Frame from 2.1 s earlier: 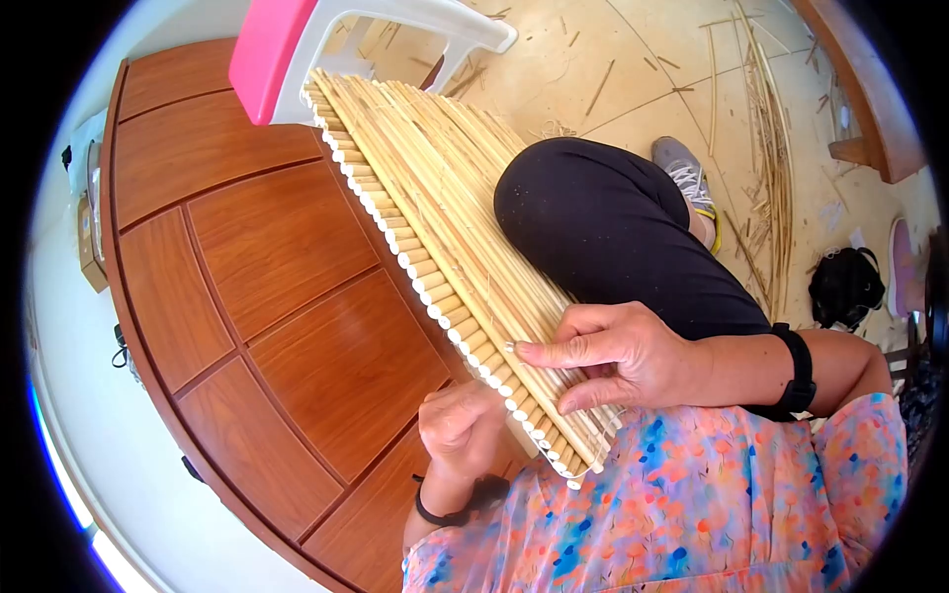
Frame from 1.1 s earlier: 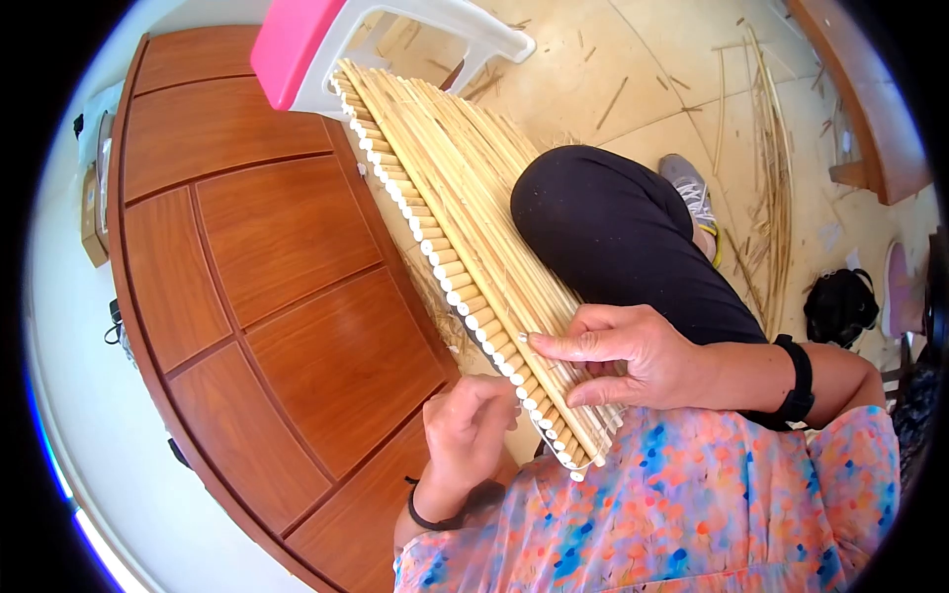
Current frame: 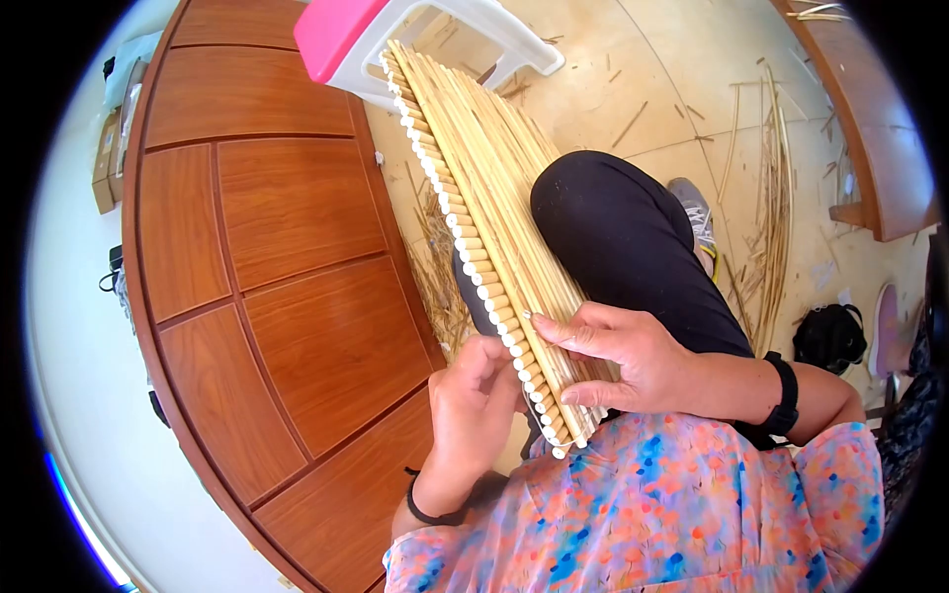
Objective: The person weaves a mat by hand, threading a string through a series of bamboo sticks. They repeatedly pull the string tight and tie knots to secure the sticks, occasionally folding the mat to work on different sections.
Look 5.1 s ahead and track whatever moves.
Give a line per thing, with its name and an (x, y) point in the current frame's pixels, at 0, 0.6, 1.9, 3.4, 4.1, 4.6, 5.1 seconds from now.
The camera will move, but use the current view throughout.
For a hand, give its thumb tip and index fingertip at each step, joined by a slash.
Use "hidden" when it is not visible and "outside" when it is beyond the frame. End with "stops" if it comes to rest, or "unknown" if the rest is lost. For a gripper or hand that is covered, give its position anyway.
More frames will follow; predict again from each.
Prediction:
bamboo stick mat: (492, 222) (489, 223) (352, 255) (413, 181) (412, 179) (426, 177) (431, 174)
white string with needle: hidden hidden (514, 393) (529, 300) (287, 366) (499, 288) (499, 300)
left hand: (512, 360)/(516, 360) (522, 363)/(498, 334) (401, 345)/(367, 321) (551, 330)/(546, 318) (113, 352)/(124, 345) (478, 287)/(484, 255) (499, 298)/(494, 316)
right hand: (563, 405)/(536, 319) (567, 404)/(541, 319) (600, 469)/(586, 449) (590, 310)/(588, 294) (589, 306)/(598, 299) (591, 307)/(596, 301) (594, 310)/(594, 305)

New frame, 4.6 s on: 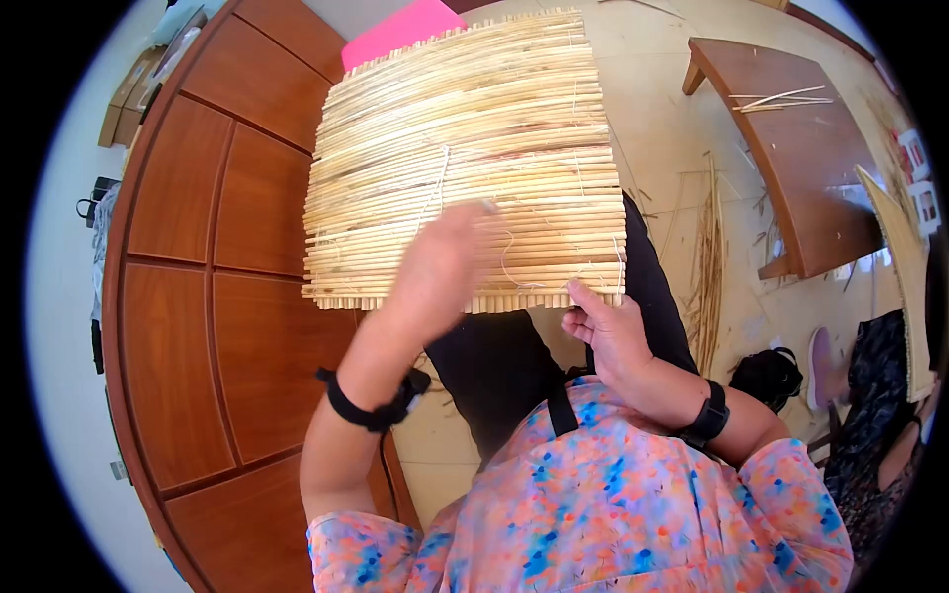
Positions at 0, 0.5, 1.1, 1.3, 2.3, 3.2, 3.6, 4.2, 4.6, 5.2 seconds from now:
bamboo stick mat: (464, 170) (468, 169) (466, 176) (467, 178) (453, 160) (465, 155) (463, 168) (472, 226) (430, 280) (429, 240)
white string with needle: (507, 255) (523, 239) (571, 230) (570, 224) (519, 233) (522, 234) (253, 297) (298, 348) (304, 370) (326, 321)
left hand: (490, 254)/(503, 225) (520, 242)/(520, 247) (577, 228)/(567, 229) (577, 223)/(567, 224) (411, 141)/(412, 132) (439, 140)/(441, 138) (111, 247)/(127, 230) (90, 436)/(81, 404) (147, 446)/(144, 431) (151, 378)/(151, 365)
right hand: (572, 283)/(571, 289) (574, 284)/(569, 293) (556, 286)/(553, 287) (556, 287)/(554, 285) (570, 272)/(563, 268) (580, 267)/(566, 252) (601, 265)/(594, 237) (648, 324)/(653, 284) (501, 264)/(522, 258) (468, 286)/(476, 238)

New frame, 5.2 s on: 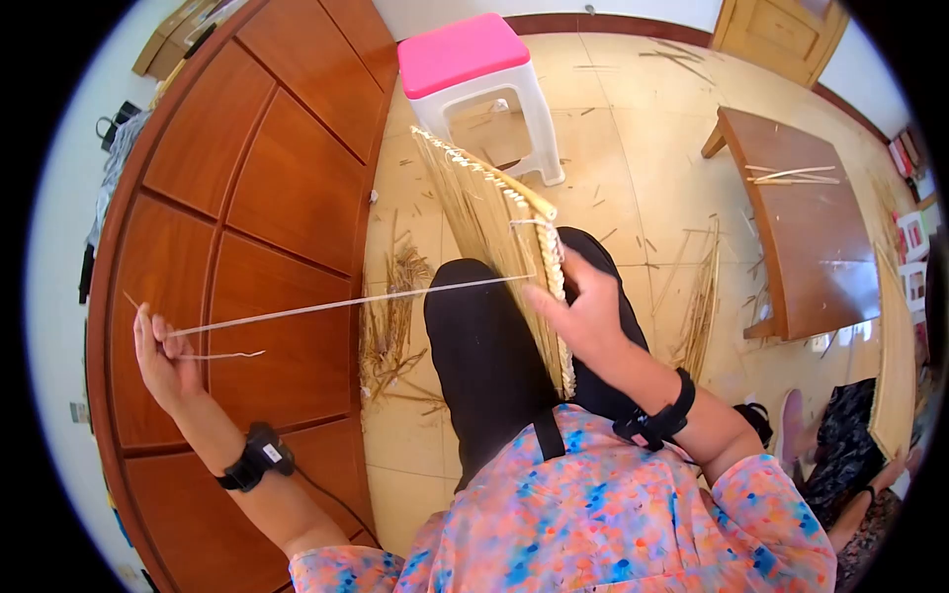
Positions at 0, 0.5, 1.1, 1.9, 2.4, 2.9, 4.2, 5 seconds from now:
bamboo stick mat: (497, 237) (519, 205) (532, 191) (496, 223) (496, 227) (503, 233) (503, 233) (486, 216)
white string with needle: (348, 302) (318, 372) (293, 383) (296, 385) (293, 380) (286, 381) (476, 328) (427, 353)
left hand: (141, 317)/(144, 303) (156, 350)/(160, 341) (155, 358)/(156, 354) (159, 363)/(163, 358) (160, 366)/(162, 362) (166, 364)/(168, 362) (490, 379)/(485, 370) (526, 275)/(522, 276)
right hand: (529, 286)/(540, 245) (536, 304)/(536, 248) (553, 302)/(554, 290) (536, 334)/(550, 254) (552, 322)/(564, 298) (598, 190)/(607, 154) (584, 284)/(588, 256) (556, 261)/(561, 225)

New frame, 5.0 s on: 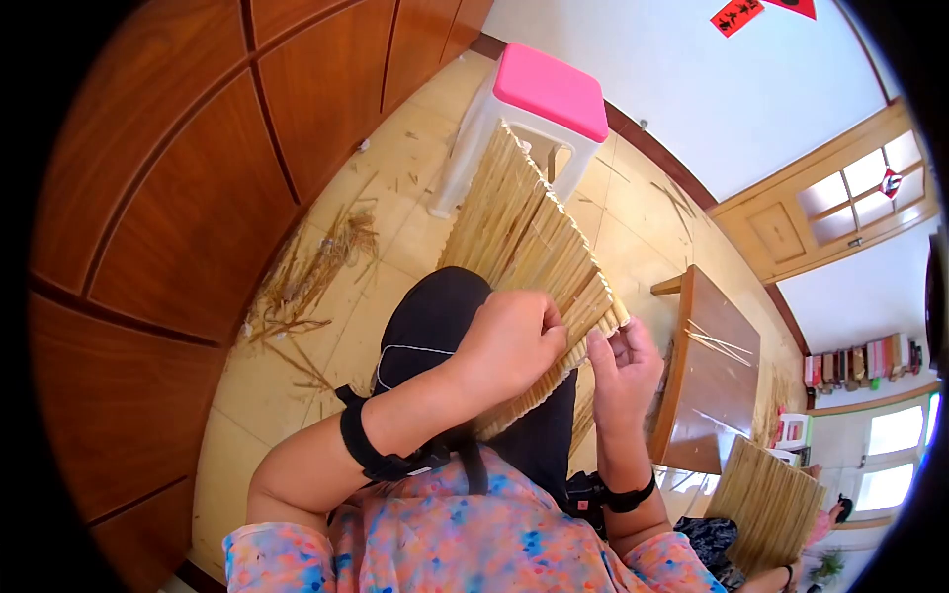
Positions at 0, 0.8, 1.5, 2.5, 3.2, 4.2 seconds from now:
bamboo stick mat: (526, 252) (528, 251) (540, 279) (524, 267) (534, 294) (544, 288)
white string with needle: (408, 348) (541, 348) (558, 340) (534, 411) (485, 353) (413, 345)
left hand: (557, 332)/(546, 328) (563, 324)/(562, 332) (551, 334)/(549, 325) (548, 312)/(550, 314) (495, 285)/(511, 229) (508, 379)/(513, 364)
right hand: (586, 334)/(601, 307) (584, 334)/(595, 313) (558, 380)/(603, 361) (543, 367)/(583, 368) (538, 373)/(568, 371) (551, 377)/(569, 378)

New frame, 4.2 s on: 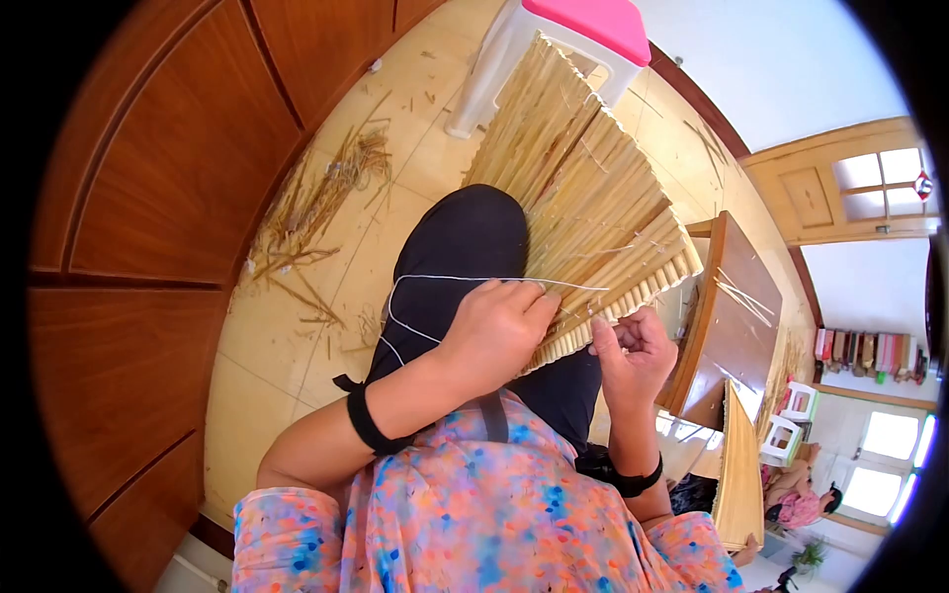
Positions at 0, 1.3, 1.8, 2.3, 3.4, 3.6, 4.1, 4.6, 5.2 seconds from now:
bamboo stick mat: (586, 215) (611, 210) (607, 206) (599, 206) (597, 227) (605, 225) (600, 198) (651, 222) (697, 227)
white string with needle: (430, 277) (580, 274) (504, 291) (503, 286) (463, 280) (460, 280) (506, 340) (586, 301) (642, 333)
left hand: (543, 320)/(549, 303) (542, 313)/(553, 314) (551, 311)/(566, 309) (556, 313)/(569, 305) (544, 313)/(540, 304) (544, 313)/(542, 318) (517, 327)/(524, 326) (614, 312)/(604, 282) (744, 307)/(659, 278)
right hand: (591, 320)/(611, 323) (571, 344)/(588, 324) (571, 343)/(589, 326) (570, 337)/(587, 316) (564, 347)/(585, 320) (567, 344)/(587, 316) (559, 341)/(580, 318) (619, 307)/(612, 298) (648, 320)/(633, 326)

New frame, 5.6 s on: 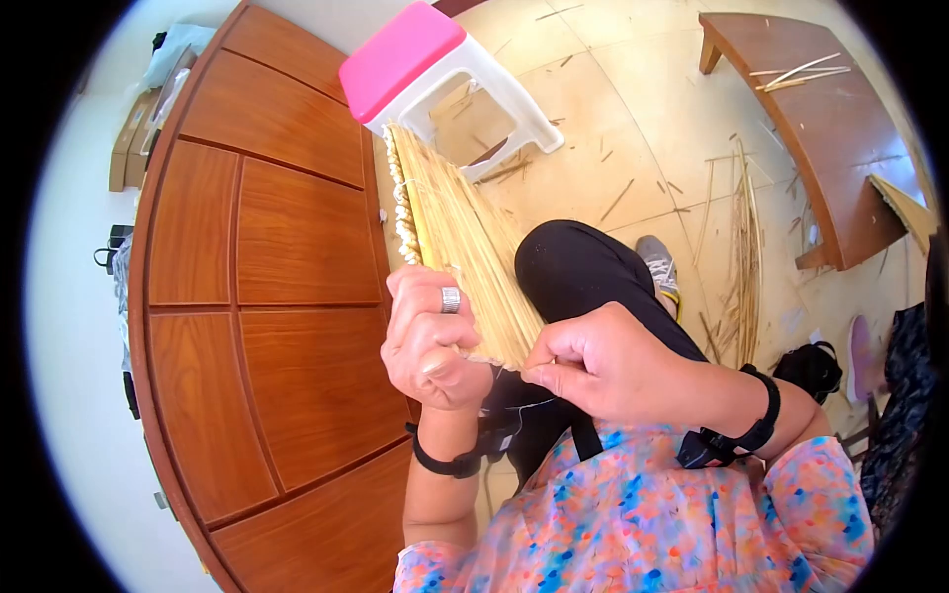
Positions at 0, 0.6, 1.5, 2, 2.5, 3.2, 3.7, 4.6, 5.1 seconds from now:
bamboo stick mat: (460, 245) (488, 247) (467, 271) (467, 271) (459, 261) (477, 256) (477, 256) (470, 250) (469, 251)
white string with needle: (519, 374) (509, 388) (501, 410) (433, 405) (422, 418) (449, 388) (464, 378) (521, 347) (530, 365)
left hand: (428, 375)/(459, 339) (443, 341)/(470, 330) (491, 389)/(496, 390) (520, 403)/(516, 404) (473, 384)/(465, 396) (555, 419)/(542, 421) (571, 402)/(575, 385) (477, 344)/(453, 306) (511, 354)/(428, 318)
right hand: (533, 375)/(540, 377) (523, 408)/(530, 407) (527, 416)/(519, 400) (488, 355)/(492, 288) (484, 340)/(471, 281) (558, 358)/(561, 337) (545, 372)/(544, 369) (560, 343)/(561, 336) (567, 366)/(563, 357)

